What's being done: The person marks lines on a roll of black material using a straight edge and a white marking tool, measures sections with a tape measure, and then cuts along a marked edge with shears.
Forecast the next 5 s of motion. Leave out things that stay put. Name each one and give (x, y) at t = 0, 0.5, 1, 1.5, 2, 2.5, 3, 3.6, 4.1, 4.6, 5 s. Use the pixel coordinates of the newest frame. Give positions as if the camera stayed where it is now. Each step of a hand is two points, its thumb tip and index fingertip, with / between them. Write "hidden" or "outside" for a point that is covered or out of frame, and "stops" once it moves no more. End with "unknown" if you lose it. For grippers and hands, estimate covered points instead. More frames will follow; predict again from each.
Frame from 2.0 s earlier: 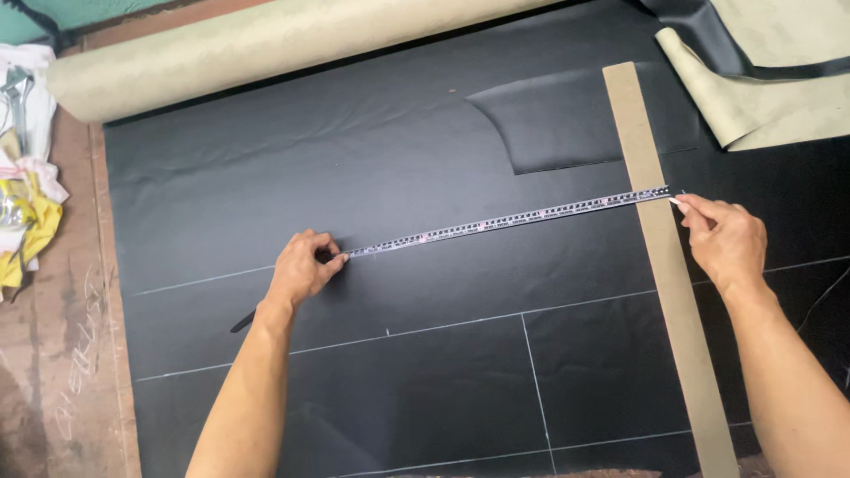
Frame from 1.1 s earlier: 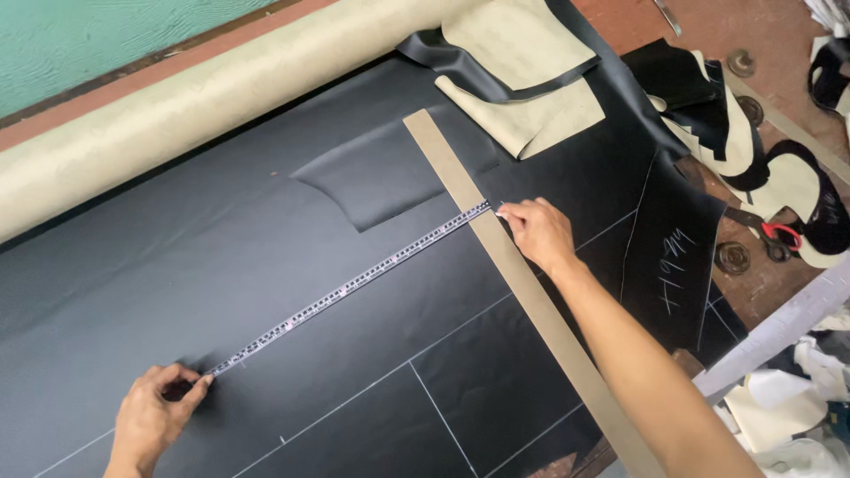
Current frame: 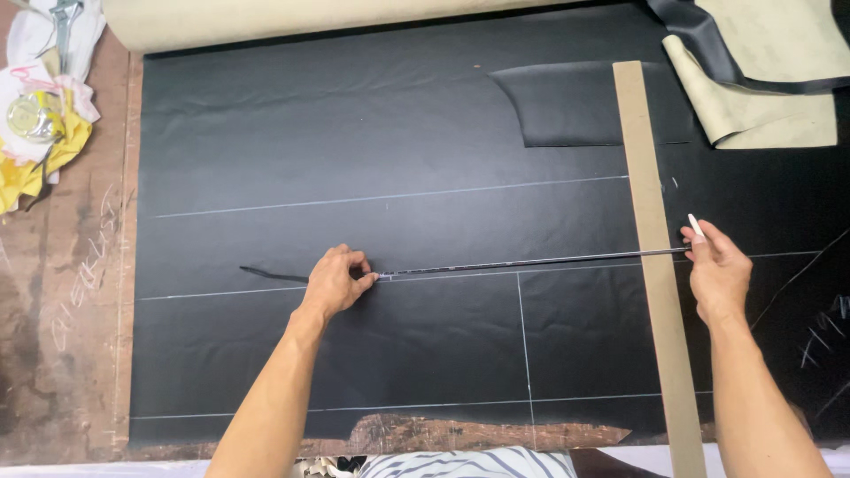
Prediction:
black tape measure: (357, 272) (355, 271) (352, 271) (362, 279) (363, 279) (360, 277) (340, 276) (365, 302) (474, 341) stops
long tan straight edge: (659, 272) (659, 272) (659, 272) (659, 272) (659, 272) (659, 272) (659, 272) (721, 286) (740, 273) (735, 256) (715, 252)
white marking chalk: (696, 226) (702, 227) (697, 227) (721, 248) (712, 252) (705, 254) (730, 316) (714, 370) (726, 366) (711, 265) (684, 177)
left hand: (375, 276)/(364, 273) (372, 277)/(360, 274) (371, 278)/(359, 275) (372, 285)/(360, 281) (356, 284)/(349, 280) (352, 283)/(345, 275) (365, 275)/(351, 274) (384, 296)/(371, 276) (488, 337)/(476, 302) (688, 290)/(673, 206) (672, 303)/(665, 213)
right hand: (697, 236)/(697, 221) (701, 239)/(703, 223) (698, 240)/(700, 224) (731, 258)/(731, 243) (724, 262)/(719, 247) (714, 261)/(708, 249) (731, 340)/(728, 314) (669, 396)/(704, 373) (689, 391)/(721, 368) (719, 285)/(719, 264) (696, 196)/(687, 182)

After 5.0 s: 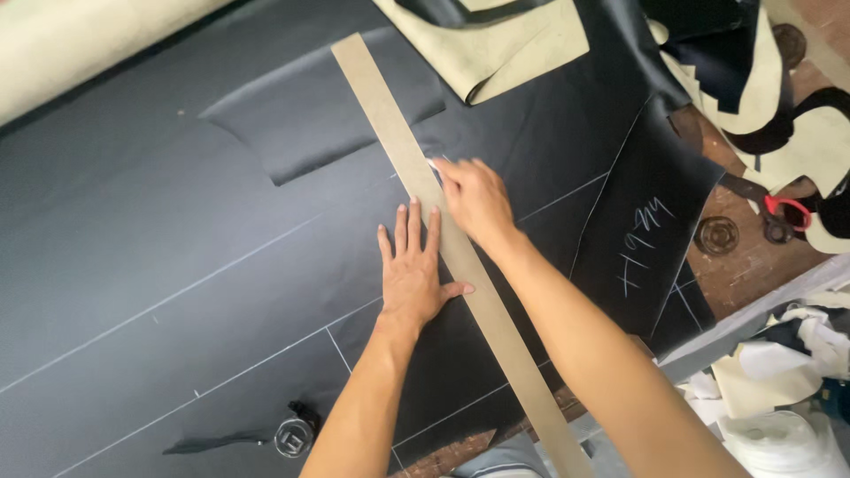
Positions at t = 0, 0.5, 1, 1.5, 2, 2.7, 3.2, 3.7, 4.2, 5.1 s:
black tape measure: (295, 436) (295, 436) (295, 436) (295, 436) (380, 395) (509, 334) stops
long tan straight edge: (458, 256) (468, 257) (427, 259) outside outside (185, 442) (179, 419) (181, 404) stops
white marking chalk: (433, 162) (582, 398) (442, 402) (301, 407) (347, 373) (269, 336) (127, 294) (133, 299) (137, 290) (333, 268)
left hand: (474, 291)/(433, 206) (474, 287)/(440, 211) (460, 309)/(400, 264) outside outside (232, 477)/outside (228, 469)/(184, 468) (234, 464)/(191, 464) stops
right hand: (450, 179)/(439, 165) (528, 342)/(516, 318) (502, 356)/(499, 340) (313, 456)/(309, 423) (362, 425)/(347, 393) (287, 382)/(269, 351) (173, 331)/(131, 310) (178, 339)/(135, 320) (177, 342)/(132, 307) (335, 306)/(327, 275)

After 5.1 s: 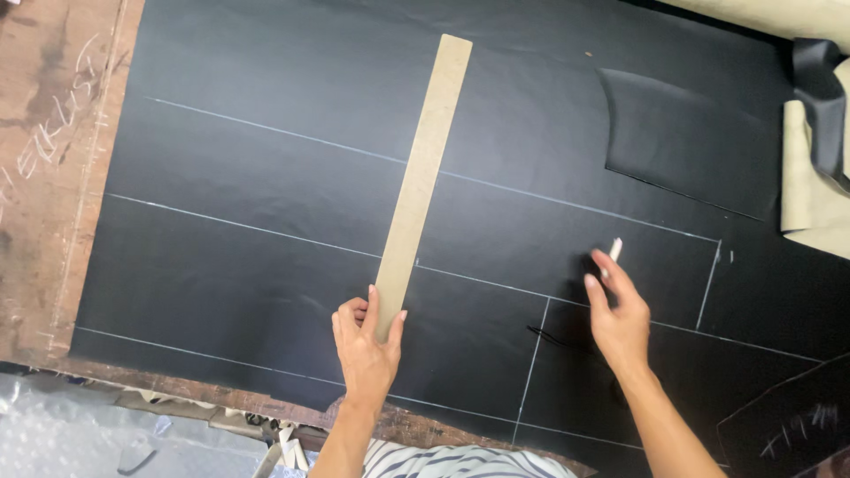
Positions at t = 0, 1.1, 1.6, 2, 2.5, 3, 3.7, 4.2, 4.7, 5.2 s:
long tan straight edge: (402, 243) (408, 236) (407, 229) (408, 229) (410, 224) (413, 238) (422, 239) (453, 5) (456, 40) (418, 65)
white marking chalk: (614, 252) (460, 186) (445, 178) (443, 176) (443, 171) (426, 274) (597, 370) (643, 366) (555, 248) (516, 234)
left hand: (404, 315)/(376, 289) (405, 316)/(375, 289) (402, 315)/(389, 273) (401, 315)/(388, 273) (402, 313)/(389, 269) (410, 315)/(399, 271) (377, 302)/(394, 254) (462, 27)/outside (450, 111)/(458, 63) (184, 274)/(170, 260)
right hand: (584, 278)/(594, 250) (464, 207)/(459, 194) (452, 191)/(449, 173) (451, 190)/(448, 172) (452, 189)/(447, 170) (437, 287)/(430, 268) (601, 389)/(605, 363) (642, 389)/(652, 366) (561, 262)/(562, 245) (520, 255)/(519, 229)

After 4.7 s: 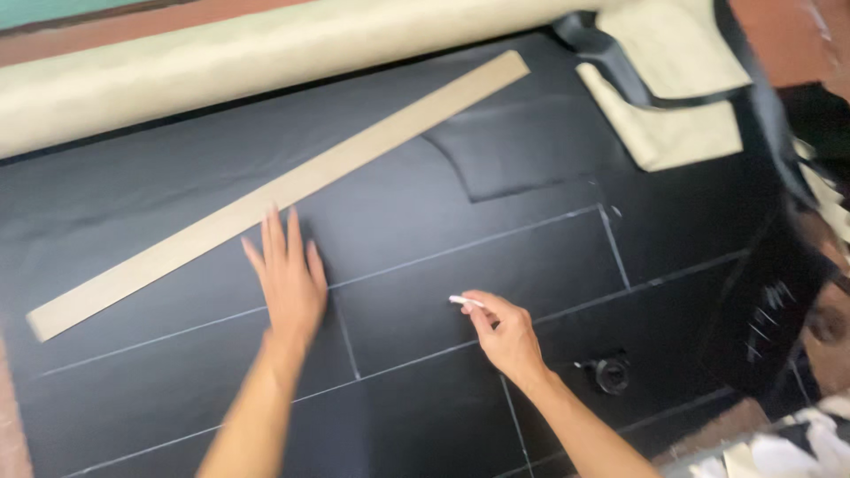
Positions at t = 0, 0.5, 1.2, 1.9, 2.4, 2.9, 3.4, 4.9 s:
long tan straight edge: (282, 194) (262, 218) stops
white marking chalk: (462, 300) (420, 313) (438, 337) (144, 469) (164, 475) outside outside outside
left hand: (308, 251)/(287, 216) outside outside outside outside outside outside outside
right hand: (473, 309)/(466, 294) (435, 328)/(420, 308) (456, 344)/(446, 325) (167, 470)/(146, 462) (184, 471)/(167, 462) outside outside outside

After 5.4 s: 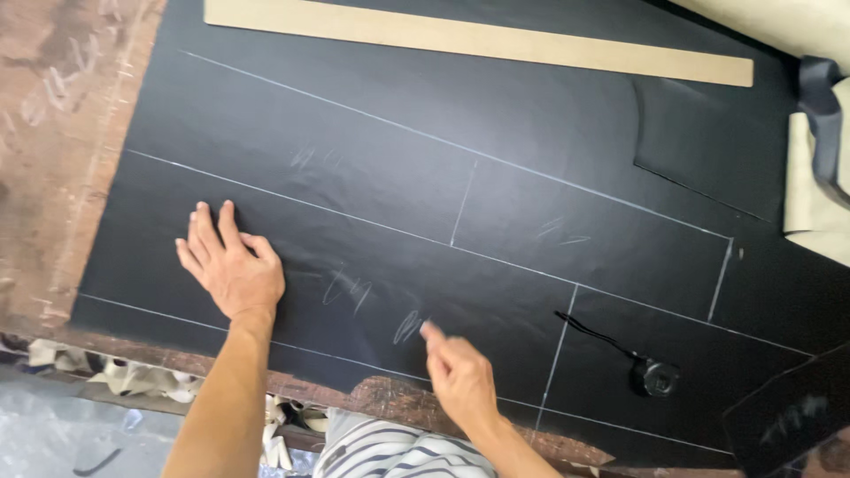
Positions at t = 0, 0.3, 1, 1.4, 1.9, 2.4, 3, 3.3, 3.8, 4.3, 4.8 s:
black tape measure: (656, 377) (656, 377) (674, 337) (824, 253) stops
white marking chalk: (425, 328) (441, 336) (703, 325) (827, 291) (706, 341) (732, 354) (710, 384) (706, 387) (709, 373) (712, 376) outside
black material piece with chalk writing: (794, 416) (794, 416) (794, 416) (794, 416) (794, 416) (794, 416) (794, 416) (794, 416) (794, 416) (794, 416) (774, 389)
left hand: (244, 235)/(225, 205) (240, 236)/(223, 209) (241, 242)/(219, 219) (489, 355)/(460, 325) (512, 361)/(474, 330) (508, 354)/(470, 322) (506, 351)/(469, 319) (506, 350)/(471, 319) (510, 351)/(470, 317) (510, 350)/(471, 316) (504, 343)/(472, 310)
right hand: (433, 347)/(427, 331) (444, 345)/(438, 331) (667, 352)/(701, 326) (803, 314)/(816, 306) (712, 369)/(710, 353) (738, 380)/(732, 368) (728, 402)/(719, 380) (716, 413)/(710, 394) (722, 398)/(714, 387) (732, 393)/(724, 378) (839, 373)/outside

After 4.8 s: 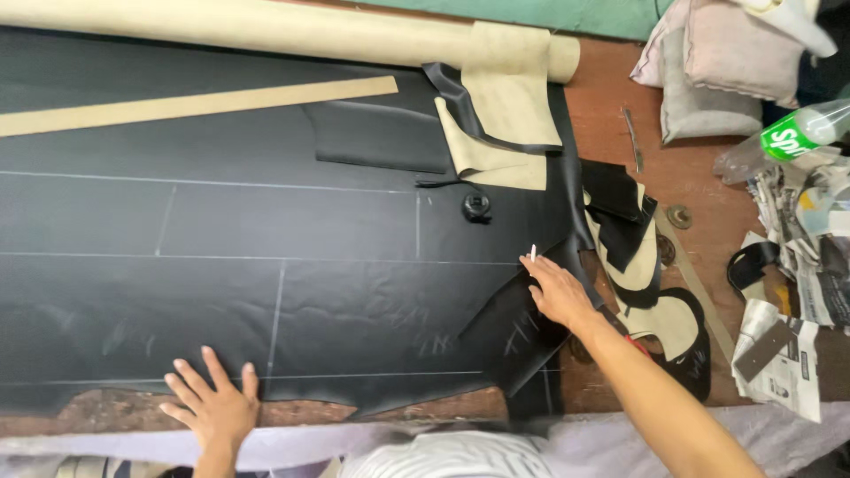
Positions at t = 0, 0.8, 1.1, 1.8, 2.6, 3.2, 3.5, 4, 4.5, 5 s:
white marking chalk: (533, 252) (574, 251) (663, 221) (663, 238) stops
black material piece with chalk writing: (527, 325) (522, 336) (534, 279) (557, 150) stops
red-handled shears: (632, 340) (632, 340) (632, 340) (620, 326) (622, 354) (623, 376) (615, 355) (612, 356) (603, 360) (582, 359)
left hand: (253, 370)/(207, 348) (488, 349)/(474, 330) (542, 256)/(531, 245) (503, 357)/(499, 347) (542, 383)/(534, 374) (565, 396)/(546, 384) (562, 393)/(559, 392) (562, 391)/(560, 391) (566, 391)/(564, 391) (567, 393)/(565, 397)
right hand: (532, 287)/(524, 257) (576, 276)/(568, 257) (652, 244)/(649, 230) (625, 345)/(623, 316) (611, 396)/(596, 363) (654, 405)/(634, 389) (648, 384)/(624, 367) (646, 385)/(620, 367) (631, 389)/(610, 370) (605, 387)/(588, 369)

